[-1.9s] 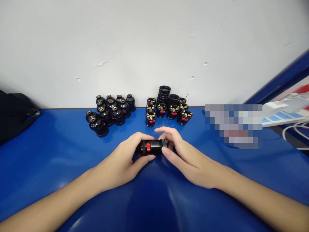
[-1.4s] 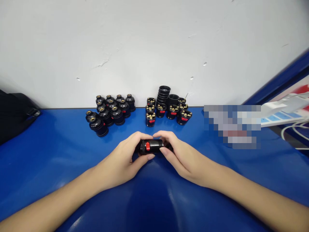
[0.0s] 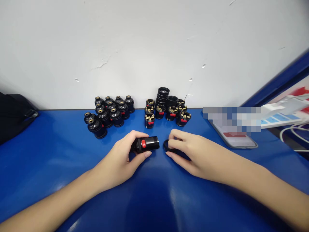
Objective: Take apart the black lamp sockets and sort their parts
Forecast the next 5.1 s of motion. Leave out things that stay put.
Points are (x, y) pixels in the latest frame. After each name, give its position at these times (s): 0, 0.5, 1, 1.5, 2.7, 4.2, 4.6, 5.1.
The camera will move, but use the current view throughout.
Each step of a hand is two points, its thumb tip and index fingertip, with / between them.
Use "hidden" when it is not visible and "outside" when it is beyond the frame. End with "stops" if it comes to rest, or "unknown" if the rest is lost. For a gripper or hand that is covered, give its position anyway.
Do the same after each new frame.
black socket body with red switch: (150, 143) (150, 144) (150, 144) (151, 144) (156, 148) (170, 138) (167, 136) (172, 121)
black threaded ring: (168, 146) (169, 130) (177, 96) (173, 97) stops
black domed socket cap: (137, 146) (137, 146) (137, 146) (137, 146) (142, 148) (142, 145) (139, 140) (139, 139)
left hand: (148, 151)/(150, 140) (149, 152)/(150, 140) (149, 153)/(151, 141) (148, 153)/(150, 141) (153, 157)/(149, 145) (152, 154)/(147, 137) (148, 146)/(143, 134) (146, 143)/(143, 132)
right hand: (170, 152)/(173, 158) (170, 132)/(177, 138) (177, 99)/(176, 101) (173, 98)/(171, 99) (160, 154)/(158, 145) (165, 145)/(164, 130) (171, 146)/(165, 145) (170, 141)/(170, 125)

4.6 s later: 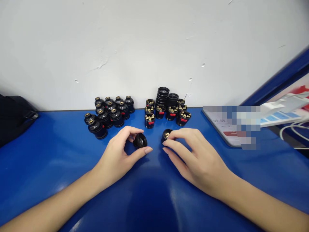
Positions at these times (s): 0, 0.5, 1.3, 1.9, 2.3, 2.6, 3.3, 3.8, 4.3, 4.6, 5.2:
black socket body with red switch: (167, 137) (172, 121) stops
black domed socket cap: (140, 140) (140, 139) (151, 153) (162, 103) (163, 87) stops
black socket body with red switch: (116, 118) (116, 118) (116, 118) hidden hidden hidden (144, 144) (157, 150) stops
black threaded ring: (118, 124) (118, 124) (118, 124) hidden hidden hidden (154, 148) (167, 150) stops
black domed socket cap: (114, 112) (114, 112) (114, 112) hidden hidden hidden (135, 140) (145, 150) stops
left hand: (149, 147)/(143, 134) (147, 144)/(144, 132) (154, 160)/(153, 138) (131, 135)/(133, 118) (132, 136)/(133, 120) (131, 136)/(134, 121) (147, 144)/(143, 137) (154, 159)/(157, 149) (152, 155)/(153, 152) (152, 157)/(154, 150) (153, 157)/(154, 147)
right hand: (171, 146)/(166, 146) (170, 142)/(170, 126) (166, 160)/(155, 158) (172, 110)/(163, 111) (169, 90)/(163, 93) (171, 90)/(164, 90) (158, 162)/(152, 143) (164, 147)/(160, 150) (162, 160)/(159, 137) (161, 160)/(161, 137) (159, 160)/(156, 139)

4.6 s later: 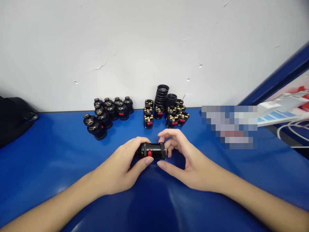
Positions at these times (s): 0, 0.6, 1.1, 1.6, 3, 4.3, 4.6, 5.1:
right hand: (159, 160)/(158, 137) (158, 160)/(155, 139) (161, 155)/(157, 140) (161, 153)/(156, 143) (159, 160)/(155, 138) (161, 150)/(156, 143) (162, 149)/(157, 143) (158, 157)/(155, 138)

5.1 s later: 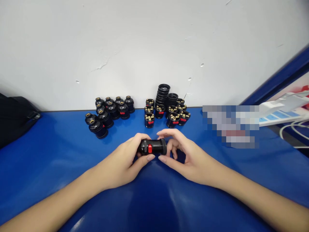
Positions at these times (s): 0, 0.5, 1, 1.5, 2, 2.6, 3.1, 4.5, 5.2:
black threaded ring: (164, 146) (163, 145) (164, 148) (165, 150) (164, 147) (164, 147) (164, 151) (184, 100) (173, 94)
left hand: (152, 155)/(153, 146) (152, 155)/(152, 146) (152, 154)/(151, 147) (153, 155)/(151, 149) (153, 155)/(150, 150) (152, 156)/(153, 148) (153, 152)/(149, 153) stops
right hand: (159, 156)/(156, 137) (160, 156)/(159, 141) (164, 153)/(161, 143) (162, 155)/(162, 146) (161, 151)/(157, 143) (160, 154)/(157, 140) (165, 155)/(160, 153) (181, 106)/(181, 109) (172, 97)/(171, 98)

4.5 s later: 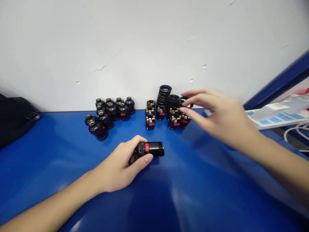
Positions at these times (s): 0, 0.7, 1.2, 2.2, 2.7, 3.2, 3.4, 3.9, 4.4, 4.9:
black socket body with red switch: (154, 149) (155, 149) (155, 150) (159, 153) (158, 154) (163, 152) (162, 147) (166, 143) (164, 130) (163, 122)
black threaded ring: (186, 102) (175, 96) stops
black domed socket cap: (140, 150) (141, 150) (141, 151) (143, 151) (143, 153) (142, 153) (140, 149) (139, 144) (140, 142) (143, 147)
left hand: (153, 154)/(149, 154) (153, 155)/(149, 154) (153, 157)/(150, 153) (152, 158)/(150, 147) (153, 162)/(151, 149) (153, 156)/(150, 151) (151, 154)/(145, 142) (148, 148)/(138, 139) (148, 146)/(139, 133) (151, 152)/(146, 135)
right hand: (183, 109)/(183, 111) (174, 99)/(173, 100) (170, 118)/(170, 119) (159, 159)/(158, 149) (165, 164)/(164, 166) (175, 158)/(172, 174) (166, 152)/(166, 144) (167, 150)/(170, 131) (169, 148)/(163, 136) (166, 158)/(156, 148)

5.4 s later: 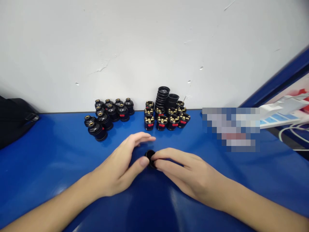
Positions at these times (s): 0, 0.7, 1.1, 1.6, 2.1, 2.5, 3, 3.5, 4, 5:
black domed socket cap: (151, 159) (165, 84) (163, 87) stops
black lamp socket with red switch: (123, 113) (123, 113) (125, 114) (124, 115) (126, 117) (128, 138) (146, 148) (151, 149) (151, 153) (151, 153)
left hand: (146, 158)/(152, 136) (130, 131)/(130, 115) (130, 132)/(132, 117) (130, 132)/(131, 120) (131, 134)/(134, 121) (136, 137)/(139, 130) (151, 150)/(150, 141) (152, 152)/(151, 144) (152, 157)/(151, 150) (152, 156)/(151, 152)
right hand: (164, 165)/(153, 168) (171, 89)/(167, 92) (170, 91)/(165, 94) (168, 90)/(163, 91) (169, 91)/(164, 89) (170, 113)/(165, 113) (155, 159)/(155, 145) (157, 156)/(155, 147) (158, 161)/(155, 150) (160, 163)/(155, 150)

